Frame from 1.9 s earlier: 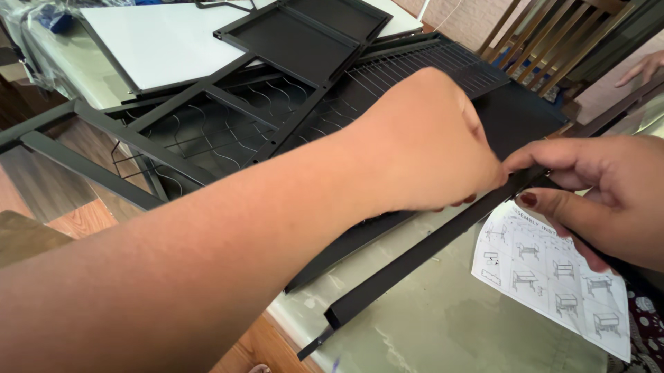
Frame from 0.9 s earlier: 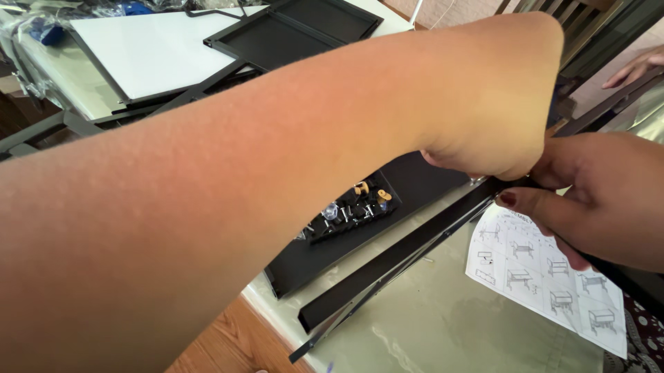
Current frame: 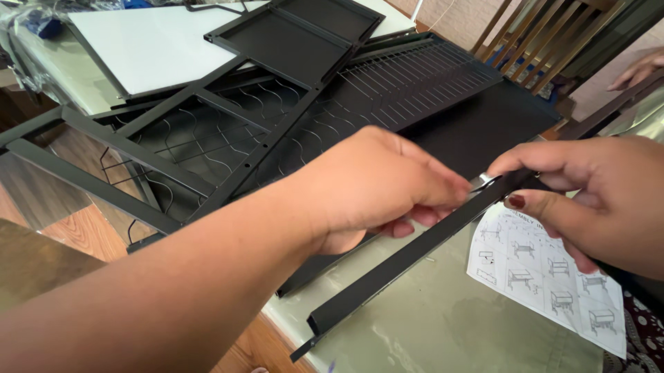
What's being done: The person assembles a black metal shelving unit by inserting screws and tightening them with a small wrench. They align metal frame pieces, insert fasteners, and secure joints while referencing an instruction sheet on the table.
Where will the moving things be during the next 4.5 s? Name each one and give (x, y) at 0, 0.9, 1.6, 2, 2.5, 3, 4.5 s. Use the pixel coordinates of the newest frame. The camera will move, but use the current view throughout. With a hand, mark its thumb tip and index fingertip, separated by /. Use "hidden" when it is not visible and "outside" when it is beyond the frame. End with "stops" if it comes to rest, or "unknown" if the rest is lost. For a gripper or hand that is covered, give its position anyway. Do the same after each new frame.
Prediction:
small silver wrench: (475, 186) (467, 189) (410, 232) (406, 239) (470, 112) (495, 146) (523, 129)
left hand: (458, 198)/(461, 199) (479, 183)/(479, 187) (428, 221)/(406, 233) (416, 225)/(407, 234) (495, 103)/(489, 109) (501, 163)/(469, 147) (506, 146)/(486, 154)
right hand: (504, 200)/(494, 185) (501, 200)/(496, 185) (503, 202)/(500, 186) (503, 203)/(500, 186) (499, 204)/(497, 183) (504, 203)/(495, 186) (490, 203)/(482, 186)

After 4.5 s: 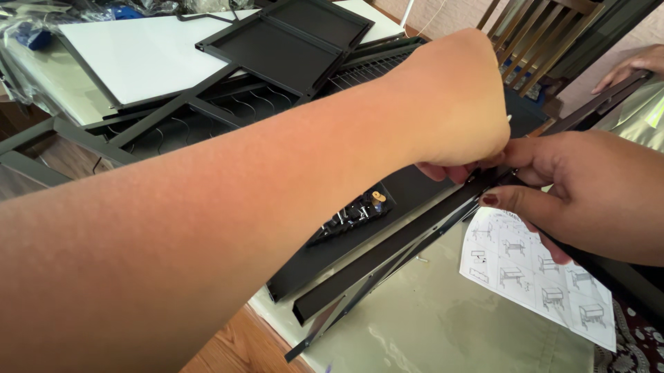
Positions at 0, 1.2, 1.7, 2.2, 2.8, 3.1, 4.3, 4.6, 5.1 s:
small silver wrench: (504, 130) hidden hidden (453, 195) (464, 186) (466, 192) (455, 185) (464, 185) hidden
black metal frame with crossbar: (420, 230) (419, 243) (421, 240) (419, 239) (420, 242) (421, 250) (433, 236) stops
left hand: (490, 146)/(472, 154) (480, 170)/(428, 205) (461, 174)/(429, 157) (446, 192)/(450, 198) (437, 209)/(467, 195) (449, 228)/(466, 199) (436, 193)/(427, 196) (447, 187)/(441, 177) (492, 199)/(435, 203)
right hand: (479, 201)/(471, 186) (481, 203)/(477, 193) (495, 207)/(485, 195) (483, 202)/(477, 194) (484, 203)/(474, 192) (487, 209)/(477, 199) (498, 199)/(489, 180) (496, 200)/(492, 180) (496, 207)/(486, 185)

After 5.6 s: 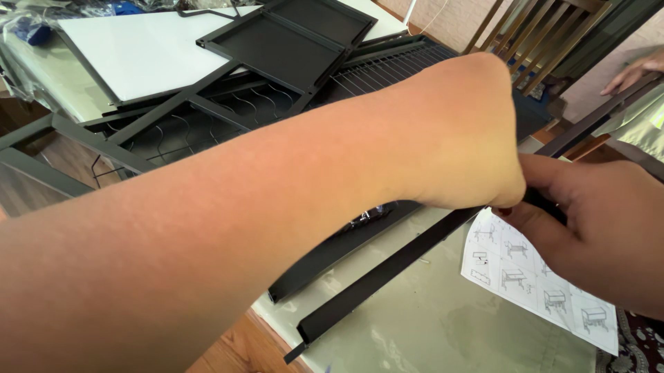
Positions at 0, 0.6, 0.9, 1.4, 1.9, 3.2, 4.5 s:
black metal frame with crossbar: (430, 238) (426, 241) (424, 244) (424, 247) (428, 248) (431, 246) (441, 255)
left hand: (492, 195)/(455, 161) (464, 195)/(461, 198) (454, 206)/(461, 200) (453, 226)/(450, 210) (446, 214)/(457, 217) (487, 188)/(459, 171) (462, 217)/(450, 233)
right hand: (502, 210)/(489, 189) (488, 205)/(485, 190) (492, 210)/(488, 189) (488, 207)/(486, 184) (485, 210)/(474, 180) (492, 160)/(507, 209) (492, 162)/(493, 198)

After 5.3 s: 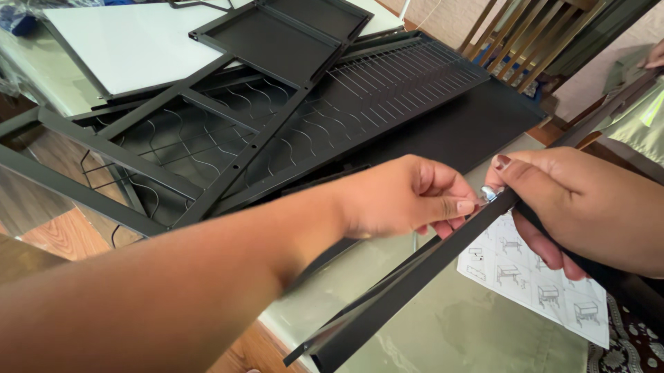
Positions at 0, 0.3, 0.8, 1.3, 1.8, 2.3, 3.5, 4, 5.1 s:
small silver wrench: (480, 202) (480, 202) (470, 200) (490, 156) (481, 165) (493, 183) hidden hidden (484, 199)
black metal frame with crossbar: (441, 257) (438, 255) (436, 255) (435, 248) (439, 246) (439, 246) (427, 233) (427, 236) (446, 241)
left hand: (469, 208)/(472, 219) (470, 200)/(477, 205) (461, 213)/(466, 207) (498, 154)/(490, 165) (493, 139)/(494, 141) (516, 108)/(499, 102) (506, 124)/(504, 129) (492, 139)/(489, 139) (477, 199)/(460, 210)
right hand: (491, 164)/(501, 206) (490, 165)/(489, 197) (494, 161)/(496, 202) (491, 145)/(470, 175) (524, 171)/(517, 174) (507, 165)/(493, 166) (477, 159)/(486, 183) (478, 156)/(511, 186) (493, 159)/(484, 183)

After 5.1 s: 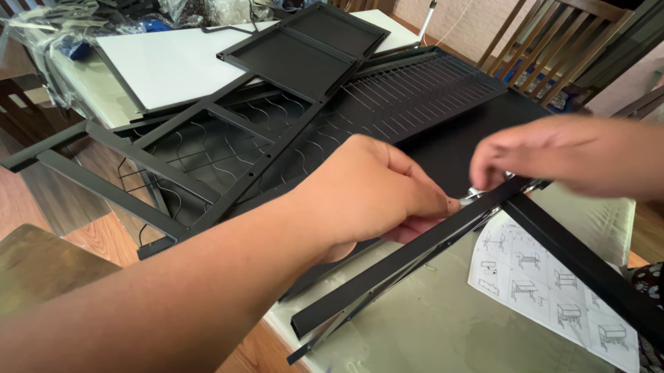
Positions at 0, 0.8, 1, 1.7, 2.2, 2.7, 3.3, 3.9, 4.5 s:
small silver wrench: (464, 201) (460, 210) (457, 212) (470, 207) (475, 204) (429, 182) (471, 199) (470, 194) (469, 190)
black metal frame with crossbar: (427, 241) (431, 250) (428, 248) (420, 256) (435, 246) (427, 240) (429, 239) (424, 226) (423, 233)
left hand: (457, 202)/(441, 212) (447, 215)/(449, 217) (444, 217)/(446, 217) (463, 216)/(471, 212) (461, 225)/(465, 216) (415, 183)/(409, 193) (479, 181)/(460, 125) (499, 206)/(475, 139) (463, 197)/(440, 206)
right hand: (489, 165)/(482, 190) (491, 218)/(493, 187) (490, 217)/(494, 190) (490, 216)/(536, 192) (499, 216)/(516, 169) (486, 209)/(505, 156) (494, 214)/(501, 149) (500, 205)/(501, 183) (483, 209)/(494, 178)

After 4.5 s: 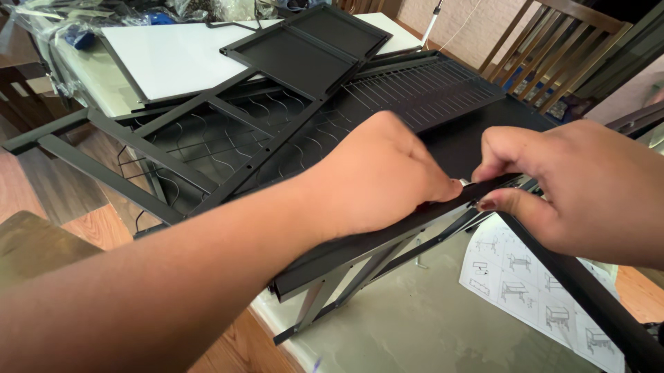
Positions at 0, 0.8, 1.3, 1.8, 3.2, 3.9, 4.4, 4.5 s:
small silver wrench: (461, 183) (447, 214) (451, 198) (455, 178) (450, 193) (451, 198) (413, 201) (409, 183)
black metal frame with crossbar: (415, 223) (407, 228) (422, 226) (417, 225) (414, 224) (408, 235) (413, 224) (420, 218)
left hand: (455, 190)/(433, 199) (439, 220)/(464, 204) (417, 228)/(426, 234) (452, 167)/(434, 172) (440, 199)/(427, 200) (438, 205)/(445, 212) (406, 210)/(410, 210) (400, 177)/(401, 187)
right hand: (475, 205)/(486, 175) (474, 205)/(488, 178) (490, 214)/(489, 181) (488, 212)/(498, 183) (474, 212)/(489, 187) (475, 213)/(464, 153) (484, 212)/(469, 163) (492, 207)/(480, 159)

